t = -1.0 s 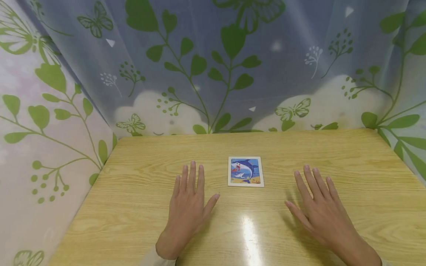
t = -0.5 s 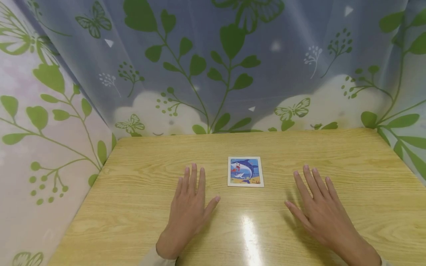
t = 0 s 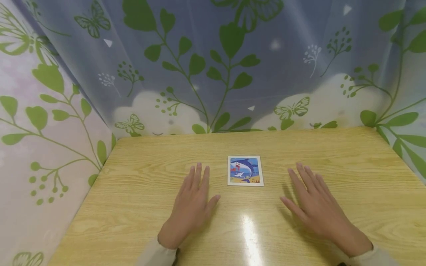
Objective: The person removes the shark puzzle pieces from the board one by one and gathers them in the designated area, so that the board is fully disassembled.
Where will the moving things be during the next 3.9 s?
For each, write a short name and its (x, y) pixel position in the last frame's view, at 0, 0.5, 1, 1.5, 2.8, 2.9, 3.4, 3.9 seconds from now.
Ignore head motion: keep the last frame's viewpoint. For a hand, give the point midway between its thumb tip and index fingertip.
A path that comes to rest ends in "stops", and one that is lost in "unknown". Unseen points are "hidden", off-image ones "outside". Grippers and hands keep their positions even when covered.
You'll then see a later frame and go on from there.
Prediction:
white square puzzle board: (245, 171) (245, 171) (245, 171) (245, 170) (244, 179) stops
blue and white shark snout puzzle piece: (235, 163) (235, 163) (235, 163) (235, 163) (235, 163) (235, 163) (235, 163) (235, 171)
left hand: (214, 179) (225, 176) (238, 178) (243, 184) (240, 188) (238, 185) (231, 172) (231, 168)
right hand: (283, 181) (271, 176) (257, 175) unknown

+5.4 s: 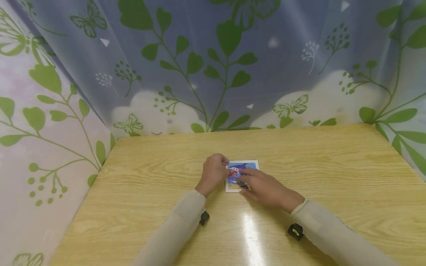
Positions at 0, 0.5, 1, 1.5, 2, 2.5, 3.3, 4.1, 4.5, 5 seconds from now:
blue and white shark snout puzzle piece: (234, 168) (234, 168) (223, 166) (202, 167) (196, 168) stops
left hand: (230, 165) (230, 162) (220, 161) (200, 162) (194, 164) (195, 163) (233, 171) (235, 173) (235, 171) (233, 167)

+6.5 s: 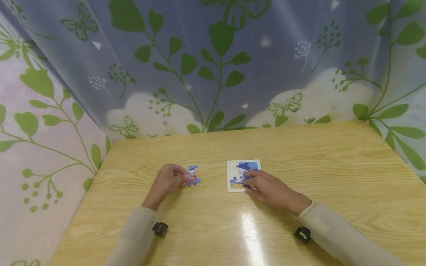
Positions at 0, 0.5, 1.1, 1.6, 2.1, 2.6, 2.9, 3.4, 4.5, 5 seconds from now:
blue and sandy yellow corner puzzle piece: (235, 184) (235, 184) (235, 184) (235, 184) (236, 183) (237, 182) (236, 182) (235, 182) (199, 184) (190, 189)
left hand: (190, 175) (189, 175) (195, 173) (217, 174) (233, 179) (233, 180) (233, 179) (231, 177) (197, 179) (188, 184)

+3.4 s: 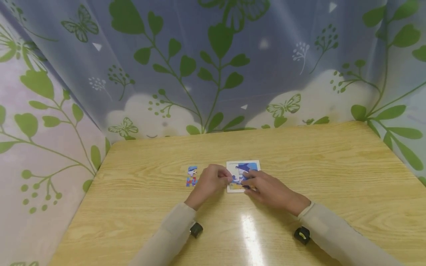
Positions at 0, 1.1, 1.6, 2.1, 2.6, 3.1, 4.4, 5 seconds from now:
blue and sandy yellow corner puzzle piece: (235, 183) (199, 185) (190, 189) stops
left hand: (230, 178) (197, 180) (188, 185) (189, 187) (196, 181) (214, 175) (237, 167) (235, 166)

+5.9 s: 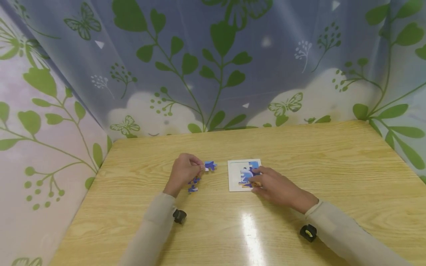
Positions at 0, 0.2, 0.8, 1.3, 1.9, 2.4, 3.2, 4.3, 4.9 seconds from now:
light blue and white shark belly puzzle piece: (246, 174) (246, 174) (246, 174) (246, 174) (246, 174) (247, 174) (247, 174) (218, 176) (206, 178)
left hand: (204, 166) (202, 167) (201, 167) (206, 166) (233, 168) (241, 170) (241, 168) (215, 171) (202, 174)

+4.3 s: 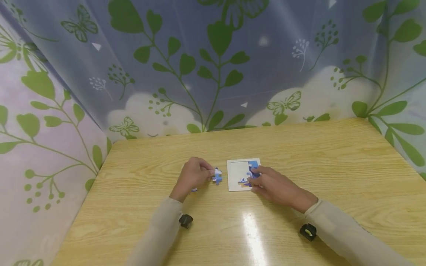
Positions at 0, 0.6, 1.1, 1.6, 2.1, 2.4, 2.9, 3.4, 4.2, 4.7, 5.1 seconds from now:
light blue and white shark belly puzzle piece: (217, 176) (205, 179) stops
blue and yellow shark tail puzzle piece: (244, 183) (244, 183) (244, 183) (244, 183) (244, 183) (244, 183) (245, 183) (245, 183) (246, 181) (236, 180) (220, 183)
left hand: (214, 170) (202, 174) (202, 174) (208, 174) (230, 177) (240, 180) (241, 180) (241, 180) (240, 177) (229, 175) (216, 177)

